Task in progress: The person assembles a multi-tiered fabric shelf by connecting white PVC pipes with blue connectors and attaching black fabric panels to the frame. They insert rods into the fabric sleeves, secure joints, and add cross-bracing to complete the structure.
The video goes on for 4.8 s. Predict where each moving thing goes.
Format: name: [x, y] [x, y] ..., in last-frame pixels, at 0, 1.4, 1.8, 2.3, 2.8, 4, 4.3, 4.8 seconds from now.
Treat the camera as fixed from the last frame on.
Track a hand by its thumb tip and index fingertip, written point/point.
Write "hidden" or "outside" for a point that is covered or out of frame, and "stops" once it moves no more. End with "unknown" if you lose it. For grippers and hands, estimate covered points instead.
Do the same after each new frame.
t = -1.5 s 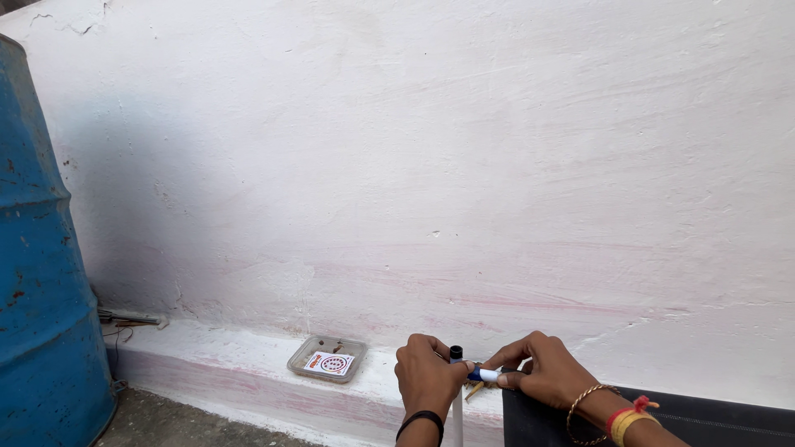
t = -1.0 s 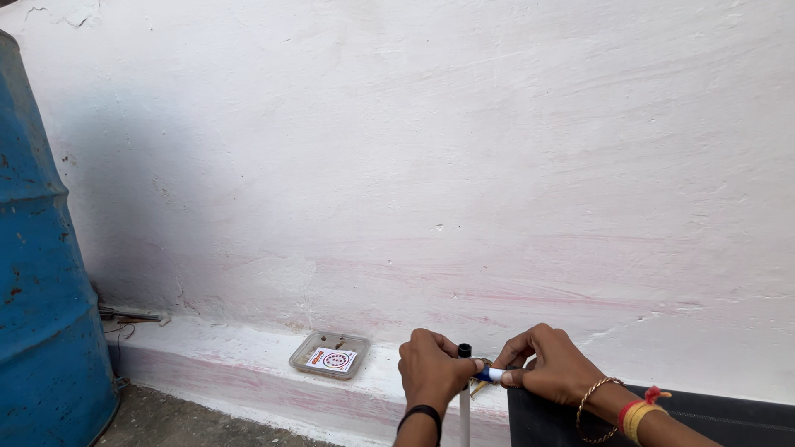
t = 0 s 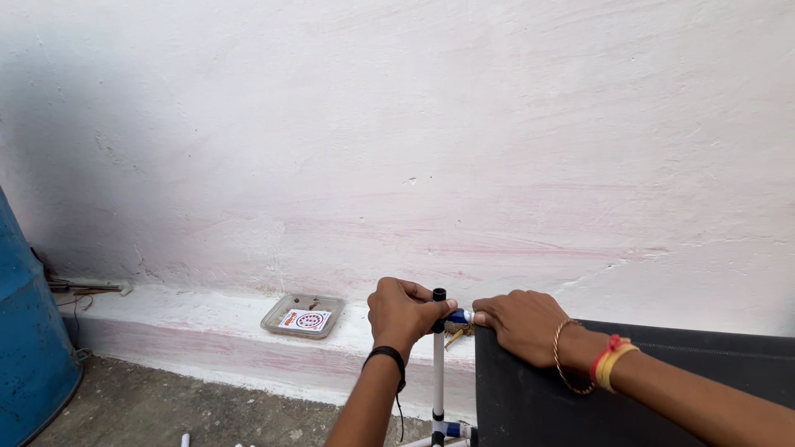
left hand: [452, 305]/[434, 307] outside [434, 400]/[426, 397] [315, 440]/[298, 436] outside [309, 439]/[288, 440] outside outside
right hand: [480, 313]/[497, 331] [427, 445]/[417, 436] [451, 376]/[453, 370] [358, 347]/[365, 335] [340, 362]/[356, 361] [300, 397]/[329, 393] [299, 402]/[331, 402] [316, 416]/[333, 409]

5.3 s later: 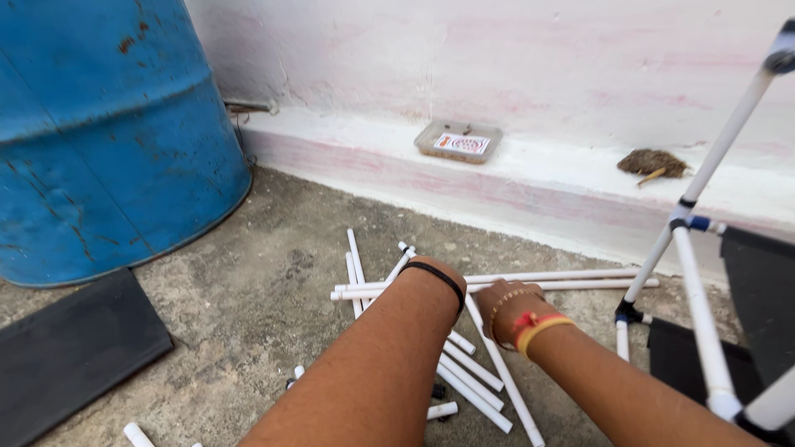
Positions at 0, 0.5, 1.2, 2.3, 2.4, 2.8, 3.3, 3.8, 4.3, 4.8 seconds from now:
white PVC pipe: [503, 369] [507, 369] outside outside outside outside outside outside [765, 97] [759, 96]
left hand: [445, 319]/[428, 304] [441, 336]/[435, 315] outside outside outside/[772, 13] outside/[769, 12] outside/[722, 107] outside/[718, 147] outside/[729, 123] outside/[715, 146]
right hand: [495, 327]/[498, 316] [507, 383]/[513, 365] outside outside outside outside [771, 76]/[760, 92] [733, 126]/[725, 144] [725, 142]/[740, 154] [716, 161]/[727, 175]

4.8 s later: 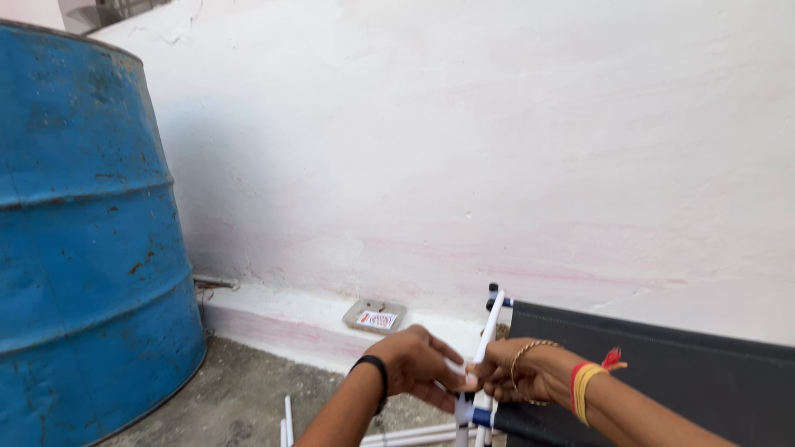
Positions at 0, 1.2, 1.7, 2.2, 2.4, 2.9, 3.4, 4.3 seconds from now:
white PVC pipe: [487, 335] [487, 354] [493, 356] [493, 355] [493, 352] [488, 363] [483, 370] hidden
left hand: [470, 380]/[459, 370] [495, 320]/[492, 301] [496, 330]/[488, 309] [498, 334]/[491, 324] [501, 330]/[491, 330] [501, 324]/[492, 328] [499, 328]/[474, 295] [477, 301]/[490, 325]
right hand: [475, 370]/[482, 378] [508, 313]/[484, 286] [511, 310]/[495, 302] [509, 309]/[496, 303] [511, 310]/[497, 302] [496, 306]/[497, 304] [494, 308]/[504, 310] [483, 336]/[485, 343]

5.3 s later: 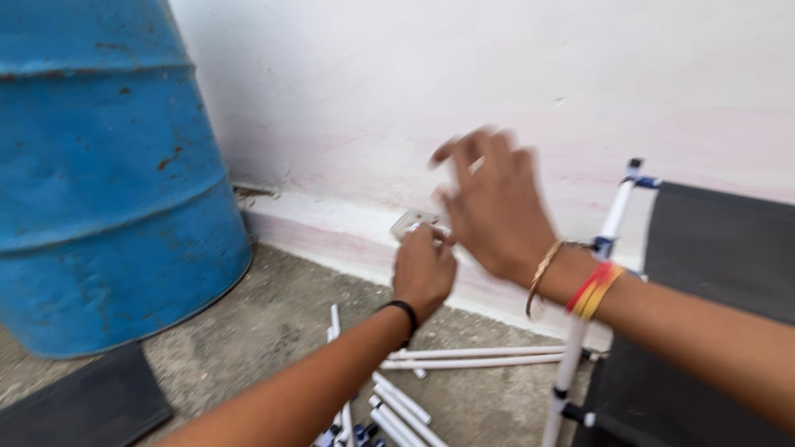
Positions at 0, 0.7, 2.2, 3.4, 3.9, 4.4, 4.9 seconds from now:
left hand: [450, 240]/[443, 241] outside outside unknown
right hand: [447, 202]/[448, 167] outside outside unknown

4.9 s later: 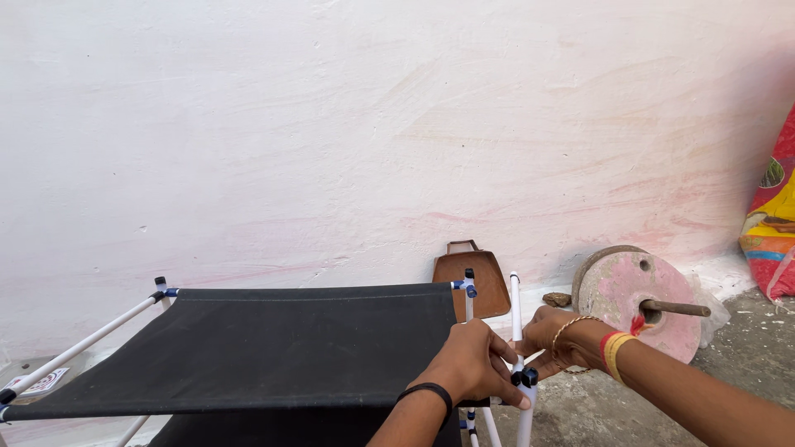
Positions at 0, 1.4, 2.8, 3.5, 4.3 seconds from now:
white PVC pipe with black ring: [517, 323] [495, 335] [498, 340] [499, 333] [512, 347]
left hand: [523, 403]/[509, 367] [486, 337]/[467, 309] [464, 287]/[469, 279] [468, 292]/[481, 284] [470, 307]/[481, 286]
right hand: [517, 343]/[519, 347] [494, 322]/[500, 346] [480, 321]/[474, 292] [484, 317]/[479, 290] [493, 309]/[488, 314]

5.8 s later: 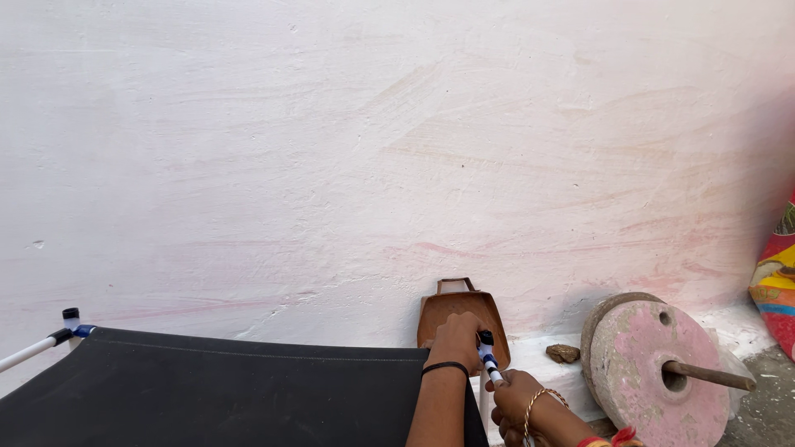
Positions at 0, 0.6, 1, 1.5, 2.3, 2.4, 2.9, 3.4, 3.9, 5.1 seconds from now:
left hand: [478, 370]/[488, 343] [478, 365]/[486, 338] [481, 367]/[490, 339] [480, 358]/[490, 339] [482, 365]/[491, 339] [482, 365]/[491, 339] [477, 356]/[486, 336] [475, 365]/[483, 341] [473, 363]/[476, 339] [370, 398]/[353, 360]
right hand: [498, 380]/[488, 387] [497, 380]/[488, 388] [499, 381]/[490, 388] [503, 385]/[490, 387] [504, 389]/[491, 402] [504, 390]/[491, 403] [499, 382]/[500, 392] [498, 389]/[486, 391] [499, 385]/[495, 394] [428, 351]/[444, 322]

